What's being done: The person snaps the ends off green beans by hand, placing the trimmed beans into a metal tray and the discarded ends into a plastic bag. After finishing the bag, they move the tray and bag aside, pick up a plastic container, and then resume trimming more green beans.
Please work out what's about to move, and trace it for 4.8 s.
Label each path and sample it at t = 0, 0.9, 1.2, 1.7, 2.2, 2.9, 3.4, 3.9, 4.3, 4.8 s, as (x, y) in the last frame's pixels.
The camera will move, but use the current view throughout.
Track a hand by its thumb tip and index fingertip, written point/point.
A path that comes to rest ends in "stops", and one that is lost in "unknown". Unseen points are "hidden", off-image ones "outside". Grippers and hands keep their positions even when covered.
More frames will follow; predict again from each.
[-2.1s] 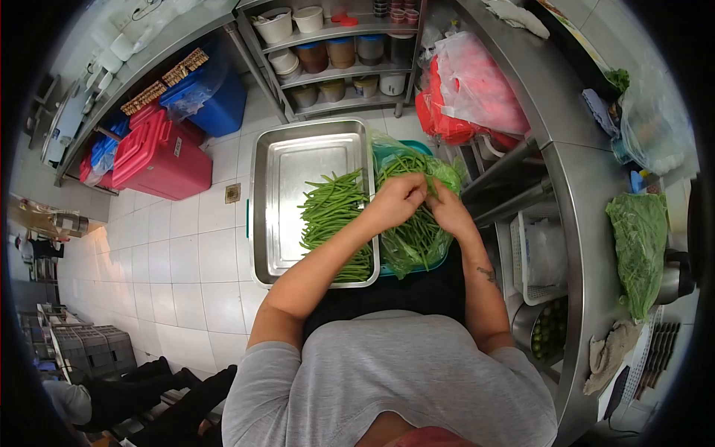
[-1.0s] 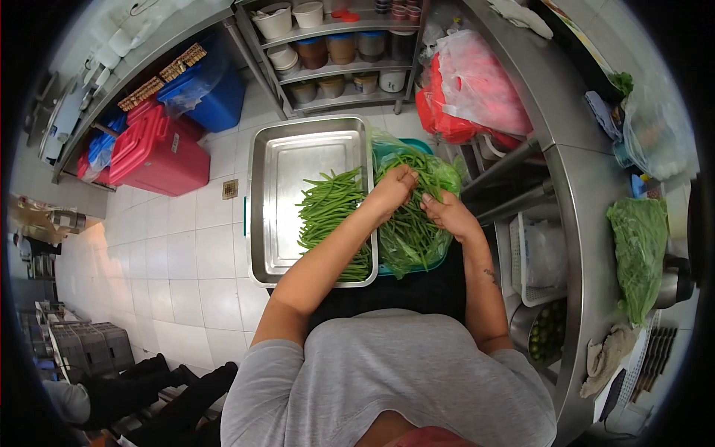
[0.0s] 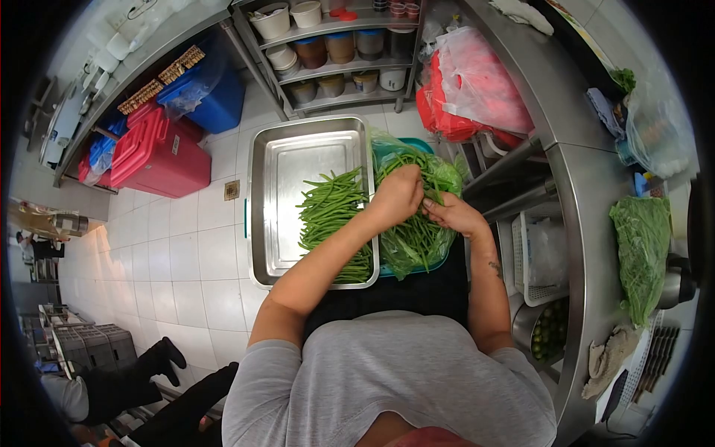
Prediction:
bunch of green beans: (433, 193) (429, 202) (439, 192) (439, 183) (440, 182) (452, 181) (437, 182) (436, 179) (433, 179) (434, 189)
left hand: (420, 183)/(418, 180) (437, 223)/(431, 230) (414, 203)/(405, 206) (427, 205)/(414, 188) (425, 199)/(419, 195) (423, 208)/(415, 212) (419, 192)/(420, 201) (407, 180)/(402, 177) (395, 175)/(395, 187) (421, 212)/(416, 215)
right hand: (423, 201)/(422, 209) (424, 200)/(429, 194) (438, 174)/(429, 175) (442, 166)/(434, 164) (440, 166)/(431, 165) (460, 165)/(452, 162) (443, 168)/(433, 166) (446, 165)/(435, 163) (442, 166)/(430, 165) (431, 184)/(422, 190)

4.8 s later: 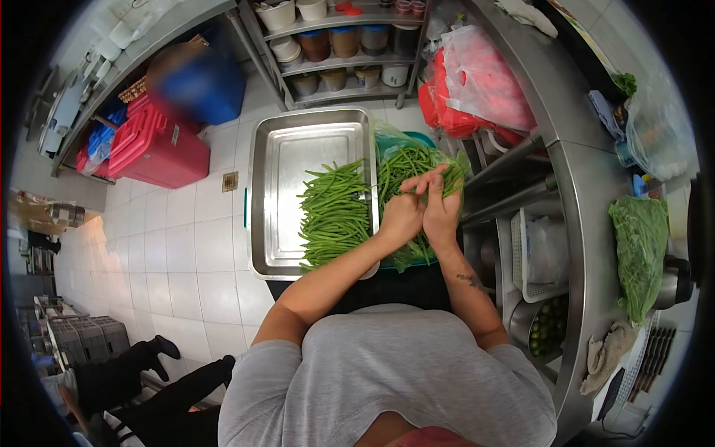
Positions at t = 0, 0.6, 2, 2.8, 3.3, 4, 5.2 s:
bunch of green beans: (438, 181) (419, 176) hidden hidden hidden hidden hidden
bunch of green beans: hidden hidden hidden hidden (416, 187) (425, 173) (428, 181)
left hand: (423, 204)/(419, 207) (421, 195)/(417, 156) (398, 215)/(410, 208) (411, 169)/(415, 159) (414, 190)/(413, 181) (411, 171)/(405, 160) (411, 176)/(410, 174)
right hand: (436, 174)/(427, 180) (425, 157)/(408, 151) (412, 239)/(406, 233) (440, 206)/(433, 198) (429, 177)/(406, 173) (418, 175)/(411, 181) (422, 189)/(417, 199)

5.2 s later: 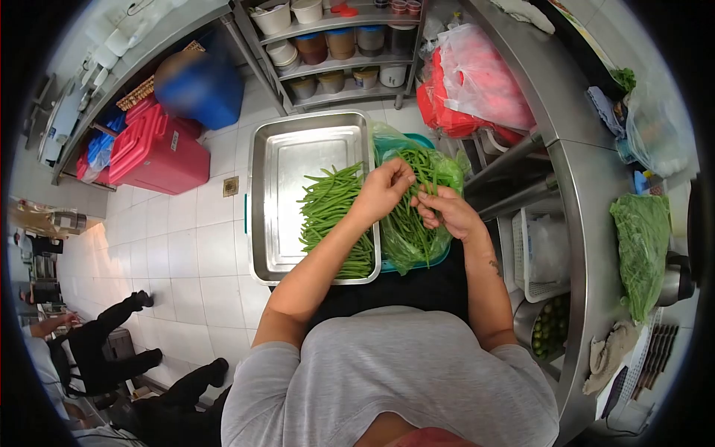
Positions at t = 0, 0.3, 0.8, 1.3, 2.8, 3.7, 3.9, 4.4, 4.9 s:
bunch of green beans: (427, 184) (425, 181) (424, 190) (424, 190) (438, 184) (446, 174) (443, 174) (436, 177) (433, 178)
left hand: (409, 180)/(408, 178) (413, 185)/(407, 186) (407, 169)/(401, 167) (410, 178)/(407, 181) (414, 195)/(407, 197) (404, 182)/(401, 192) (417, 184)/(413, 189) (403, 189)/(403, 196) (413, 191)/(411, 200)
right hand: (420, 193)/(416, 203) (419, 191)/(415, 202) (416, 198)/(413, 207) (418, 194)/(417, 187) (438, 172)/(430, 173) (452, 158)/(445, 158) (450, 160)/(442, 159) (444, 161)/(433, 162) (442, 166)/(432, 165)

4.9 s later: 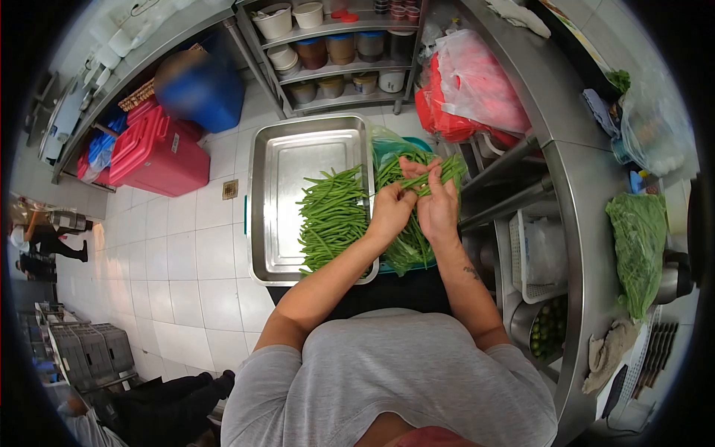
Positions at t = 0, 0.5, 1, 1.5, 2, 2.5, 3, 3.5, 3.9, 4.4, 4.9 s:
bunch of green beans: (430, 179) (429, 178) (371, 198) hidden hidden hidden hidden hidden hidden hidden hidden
bunch of green beans: hidden hidden hidden hidden hidden hidden (400, 185) (421, 212) (425, 209) (434, 182) (417, 178)
left hand: (411, 192)/(409, 201) (406, 185)/(402, 168) (357, 215)/(357, 205) (385, 234)/(397, 227) (404, 248)/(411, 248) (410, 219)/(421, 211) (416, 191)/(419, 186) (394, 199)/(410, 186) (396, 176)/(404, 170) (422, 195)/(422, 176) (373, 161)/(400, 163)
right hand: (439, 167)/(429, 166) (448, 162)/(436, 159) (414, 188)/(407, 175) (431, 238)/(427, 234) (434, 266)/(433, 258) (437, 267)/(438, 262) (417, 213)/(423, 191) (406, 219)/(405, 205) (412, 218)/(409, 207) (429, 176)/(423, 174) (410, 176)/(406, 171)

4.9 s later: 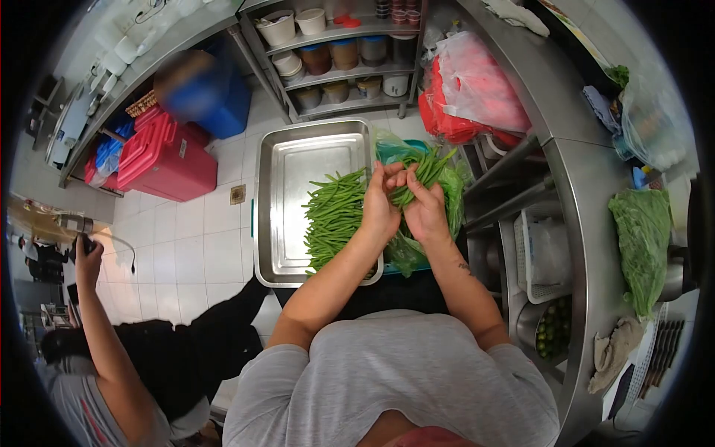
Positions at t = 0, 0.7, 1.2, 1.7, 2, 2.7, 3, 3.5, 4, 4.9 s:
bunch of green beans: (419, 179) (422, 177) (427, 179) (431, 179) (429, 175) (436, 183) (409, 199) (443, 188) (441, 187) (428, 184)
left hand: (376, 162)/(402, 164) (423, 200)/(423, 191) (387, 160)/(384, 158) (401, 180)/(400, 176) (405, 169)/(406, 172) (411, 184)/(412, 175) (403, 169)/(402, 174) (416, 180)/(418, 172) (409, 178)/(407, 173) (412, 184)/(410, 185)
right hand: (412, 176)/(408, 172) (416, 178)/(405, 190) (412, 181)/(407, 182) (421, 184)/(419, 190) (415, 184)/(414, 187) (429, 193)/(425, 200) (402, 211)/(406, 205) (437, 197)/(431, 203) (435, 194)/(429, 203) (421, 197)/(420, 193)

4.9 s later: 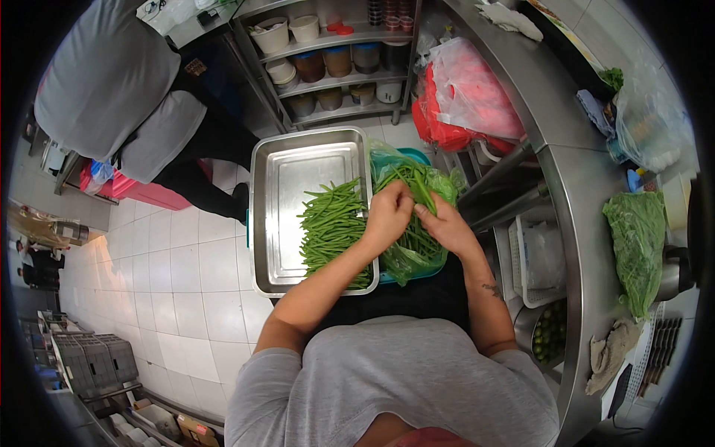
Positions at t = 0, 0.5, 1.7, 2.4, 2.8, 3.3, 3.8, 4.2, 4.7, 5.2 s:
bunch of green beans: (422, 194) (423, 197) (430, 201) (416, 212) (422, 213) (422, 213) (419, 213) (415, 217) (408, 218) (427, 205)
left hand: (406, 194)/(404, 195) (419, 199)/(415, 188) (414, 208)/(414, 203) (401, 197)/(403, 193) (415, 202)/(414, 197) (415, 207)/(413, 203) (414, 203)/(407, 198) (410, 193)/(415, 184) (403, 178)/(403, 183) (412, 190)/(412, 191)
right hand: (416, 208)/(414, 203) (417, 209)/(425, 202) (426, 213)/(435, 204) (434, 223)/(433, 214) (436, 218)/(433, 211) (435, 216)/(432, 207) (430, 218)/(426, 205) (432, 221)/(424, 205) (415, 226)/(418, 208) (420, 209)/(411, 213)

